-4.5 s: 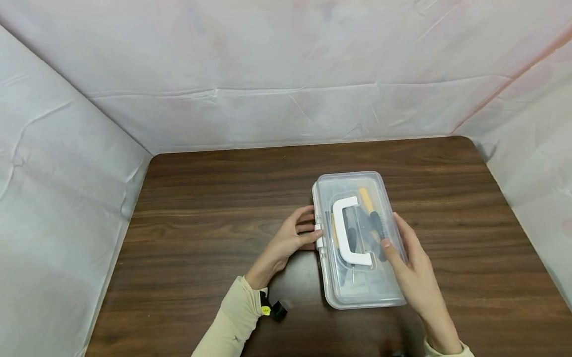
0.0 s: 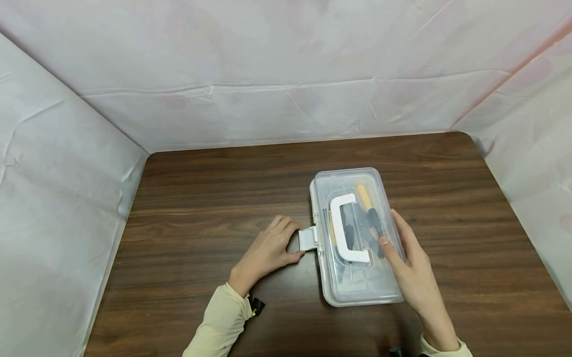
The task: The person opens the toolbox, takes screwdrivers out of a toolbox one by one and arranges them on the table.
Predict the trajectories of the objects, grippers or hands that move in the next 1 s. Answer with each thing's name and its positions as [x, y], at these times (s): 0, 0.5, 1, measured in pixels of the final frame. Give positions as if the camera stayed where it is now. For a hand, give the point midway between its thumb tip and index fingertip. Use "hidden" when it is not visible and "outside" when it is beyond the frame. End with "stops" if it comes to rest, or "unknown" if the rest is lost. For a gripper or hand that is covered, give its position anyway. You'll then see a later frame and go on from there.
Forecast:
left hand: [301, 241] [311, 241] [314, 239]

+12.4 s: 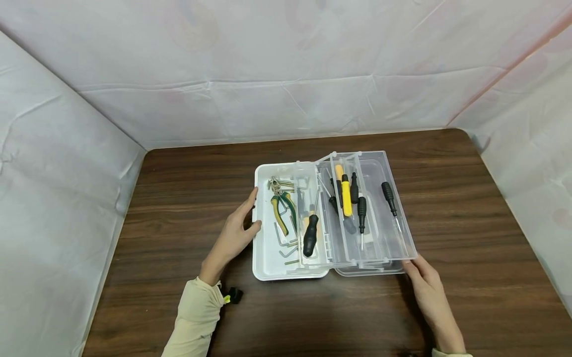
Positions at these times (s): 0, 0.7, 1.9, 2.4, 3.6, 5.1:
left hand: [256, 204] [252, 212] [255, 233] stops
right hand: [402, 254] [403, 253] [406, 243] [420, 230] [411, 230] [389, 157]

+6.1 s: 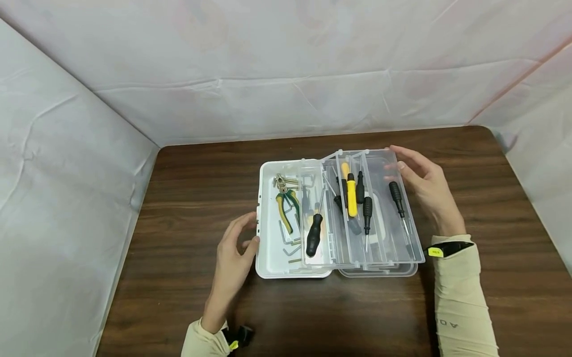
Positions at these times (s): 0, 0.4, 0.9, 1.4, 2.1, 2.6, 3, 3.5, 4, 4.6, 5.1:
screwdriver with thick black handle: [316, 226] [316, 226] [316, 226] [316, 225] [319, 221] [319, 212] [288, 209] [247, 212] [235, 226] [236, 233] [237, 234]
left hand: [255, 227] [273, 222] [314, 223] [319, 227] [318, 231] [315, 218] [284, 208] [246, 209] [231, 224] [232, 233] [234, 233]

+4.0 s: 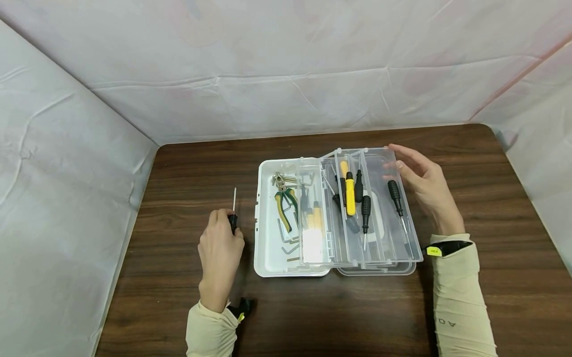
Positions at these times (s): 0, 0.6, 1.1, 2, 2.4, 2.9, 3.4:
left hand: [230, 223] [231, 232] [232, 232] [245, 207] [274, 196] [294, 192] [300, 192]

